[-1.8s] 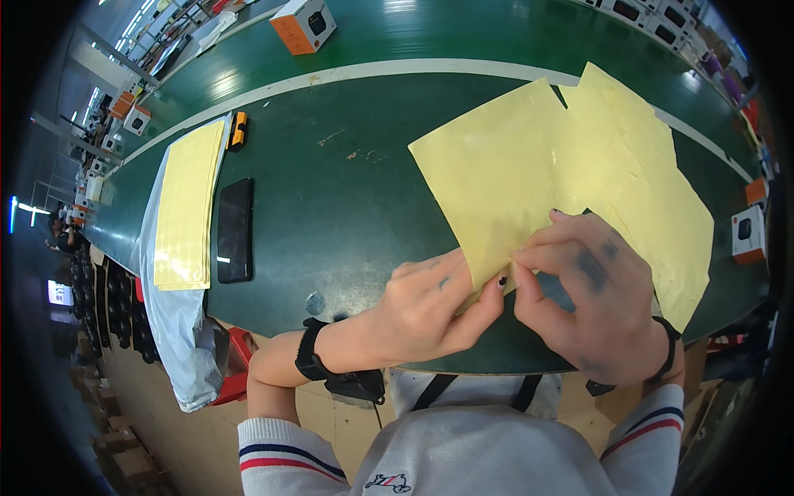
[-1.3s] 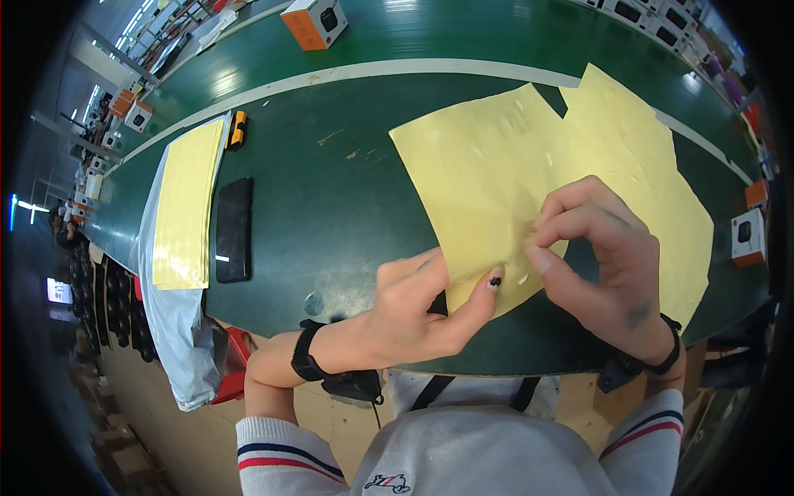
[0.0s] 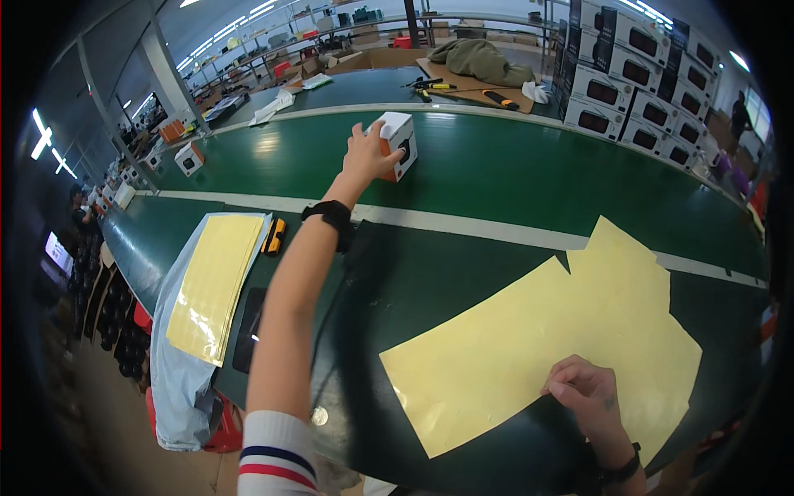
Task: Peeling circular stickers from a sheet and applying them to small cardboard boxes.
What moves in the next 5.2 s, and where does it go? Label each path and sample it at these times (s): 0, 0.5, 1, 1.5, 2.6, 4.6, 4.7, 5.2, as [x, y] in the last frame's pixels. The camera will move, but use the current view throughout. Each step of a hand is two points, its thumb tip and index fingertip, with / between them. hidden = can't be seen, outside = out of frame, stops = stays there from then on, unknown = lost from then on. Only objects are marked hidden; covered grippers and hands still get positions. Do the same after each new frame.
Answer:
yellow sticker sheet: [484, 360] [484, 360] [484, 360] [484, 360] [484, 360] [508, 345] [510, 344] [516, 351]
small white and orange box: [395, 145] [554, 252] [519, 461] [516, 464] [516, 459] [724, 344] stops
clear round sticker: [543, 392] [613, 342] [556, 407] [547, 434] [529, 437] hidden hidden hidden
left hand: [397, 153]/[382, 124] [475, 256]/[490, 213] [467, 490]/[512, 472] [477, 491]/[514, 472] [475, 485]/[509, 466] [471, 380]/[481, 366] [472, 393]/[485, 371] [471, 396]/[487, 368]
right hand: [552, 388]/[550, 384] [619, 349]/[618, 348] [576, 414]/[580, 407] [563, 441]/[568, 435] [517, 495]/[523, 442] [492, 412]/[515, 370] [502, 404]/[525, 364] [534, 382]/[542, 359]

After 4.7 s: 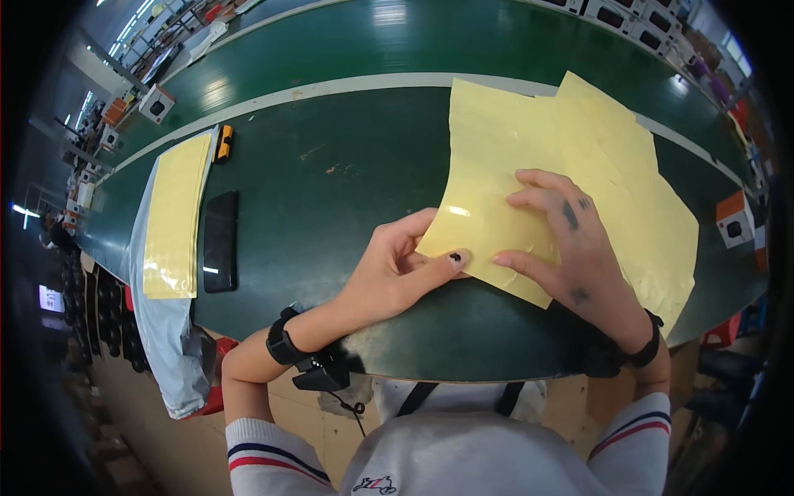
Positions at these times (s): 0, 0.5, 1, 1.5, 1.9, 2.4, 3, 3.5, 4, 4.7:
yellow sticker sheet: [496, 188] [507, 197] [505, 211] [474, 197] [448, 197] [414, 229] [416, 234] [417, 232] [437, 213] [434, 214]
left hand: [463, 248]/[474, 222] [463, 254]/[475, 220] [471, 268]/[480, 249] [465, 250]/[469, 226] [472, 268]/[471, 243] [451, 294]/[462, 273] [451, 306]/[467, 282] [458, 307]/[474, 282] [473, 296]/[479, 266] [473, 286]/[480, 262]
right hand: [503, 260]/[520, 203] [536, 228]/[540, 197] [538, 247]/[530, 214] [561, 203]/[560, 161] [533, 244]/[542, 216] [510, 274]/[517, 257] [516, 278]/[521, 266] [524, 273]/[530, 263] [519, 274]/[525, 256] [524, 269]/[527, 248]

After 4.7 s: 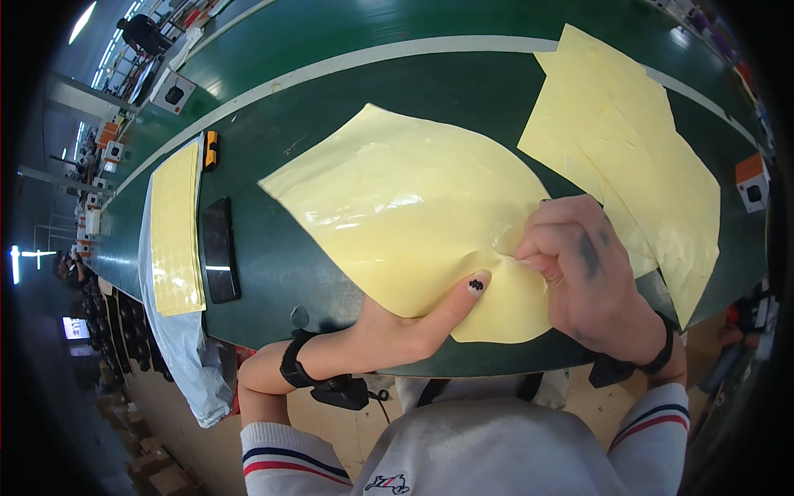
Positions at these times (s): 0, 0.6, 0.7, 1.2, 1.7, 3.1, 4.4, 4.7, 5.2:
yellow sticker sheet: [422, 211] [440, 190] [436, 187] [424, 200] [424, 208] [420, 206] [422, 198] [430, 155] [440, 142]
clear round sticker: hidden hidden hidden hidden hidden hidden hidden [501, 196] [515, 187]
left hand: [474, 287]/[481, 258] [471, 295]/[484, 269] [465, 292]/[478, 268] [435, 277]/[450, 257] [443, 282]/[455, 252] [456, 269]/[471, 247] [425, 241]/[433, 215] [453, 242]/[462, 212] [392, 267]/[398, 272]
right hand: [531, 263]/[533, 242] [526, 268]/[530, 249] [519, 268]/[524, 248] [520, 264]/[515, 247] [523, 257]/[524, 241] [517, 236]/[512, 222] [515, 210]/[507, 209] [524, 199]/[517, 198] [536, 192]/[536, 189]

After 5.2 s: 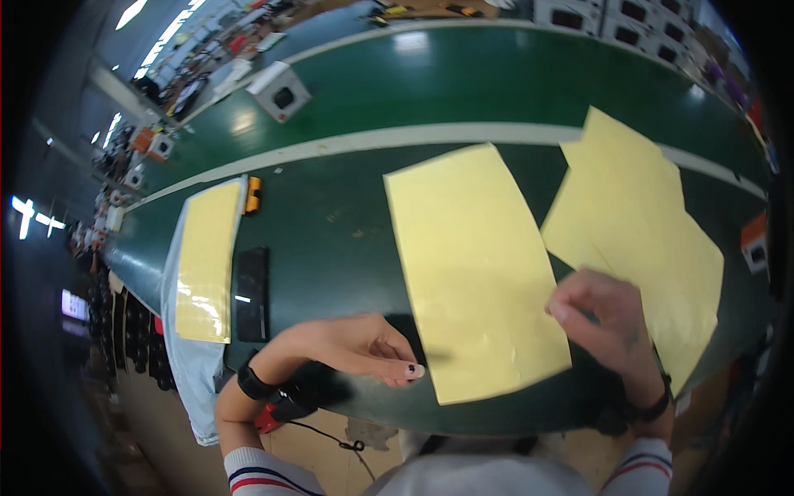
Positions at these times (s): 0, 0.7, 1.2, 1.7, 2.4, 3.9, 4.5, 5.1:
small white and orange box: [279, 92] [296, 84] [355, 84] [505, 323] [505, 331] [501, 349] [498, 381] [490, 380]
clear round sticker: [540, 304] [556, 289] [566, 290] [599, 291] [598, 291] [591, 308] [545, 305] hidden
left hand: [415, 359]/[419, 358] [288, 100]/[272, 80] [346, 120]/[330, 72] [456, 354]/[479, 281] [467, 351]/[468, 275] [471, 365]/[478, 286] [477, 425]/[487, 330] [483, 422]/[486, 332]
right hand: [557, 311]/[559, 307] [565, 293]/[567, 293] [575, 308]/[579, 304] [614, 309]/[620, 305] [610, 306]/[618, 302] [613, 326]/[619, 323] [566, 317]/[578, 320] [541, 388]/[548, 385]

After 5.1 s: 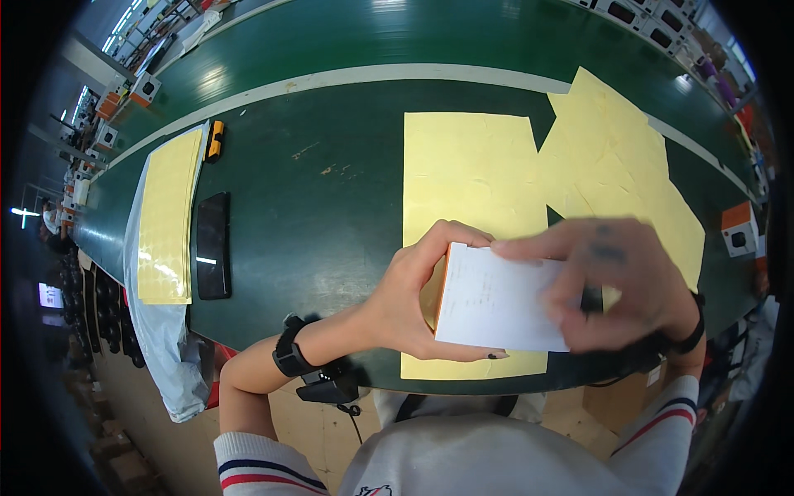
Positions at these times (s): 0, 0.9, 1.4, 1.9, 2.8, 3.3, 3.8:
yellow sticker sheet: [474, 211] [474, 211] [474, 211] [474, 211] [474, 241] [467, 240] [480, 222]
small white and orange box: [502, 298] [630, 243] [735, 250] [744, 233] [755, 220] [755, 220] hidden
left hand: [490, 354]/[489, 250] [460, 320]/[474, 245] [453, 312]/[468, 263] [454, 302]/[467, 258] [444, 260]/[424, 186] [405, 207]/[384, 163] [412, 215]/[413, 189]
right hand: [552, 309]/[561, 303] [607, 285]/[645, 207] [735, 258]/[751, 246] [716, 233]/[727, 220] [518, 312]/[529, 222] [506, 294]/[509, 227] [542, 254]/[542, 221]

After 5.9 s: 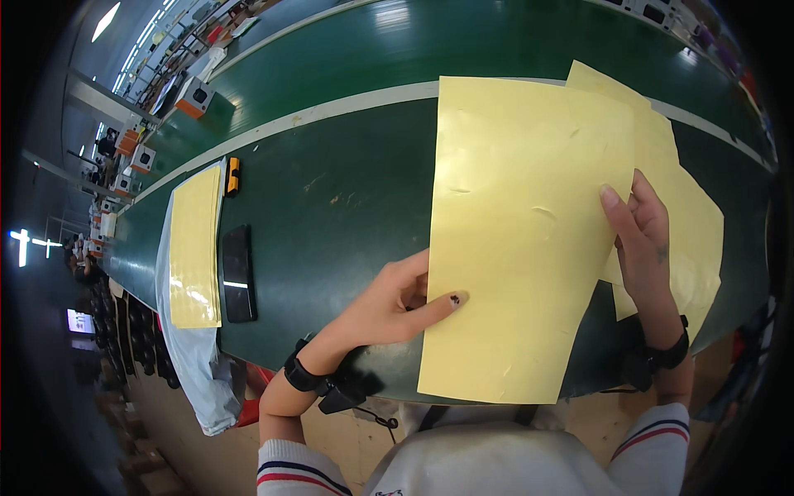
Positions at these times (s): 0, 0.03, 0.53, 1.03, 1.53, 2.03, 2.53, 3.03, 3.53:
yellow sticker sheet: [521, 236] [520, 237] [501, 290] [490, 302] [502, 303] [507, 305] [508, 302] [497, 305] [474, 306]
clear round sticker: hidden hidden hidden hidden hidden hidden [516, 298] [545, 266] [510, 275]
left hand: [454, 297]/[469, 254] [457, 295]/[471, 254] [473, 305]/[481, 283] [483, 333]/[490, 306] [486, 333]/[494, 309] [488, 332]/[495, 306] [490, 333]/[497, 309] [468, 294]/[454, 274] [445, 292]/[447, 238]
right hand: [605, 190]/[594, 164] [605, 190]/[593, 165] [535, 285]/[543, 266] [521, 315]/[519, 306] [528, 313]/[535, 307] [528, 318]/[529, 309] [537, 306]/[538, 298] [563, 267]/[558, 268] [528, 271]/[524, 276]

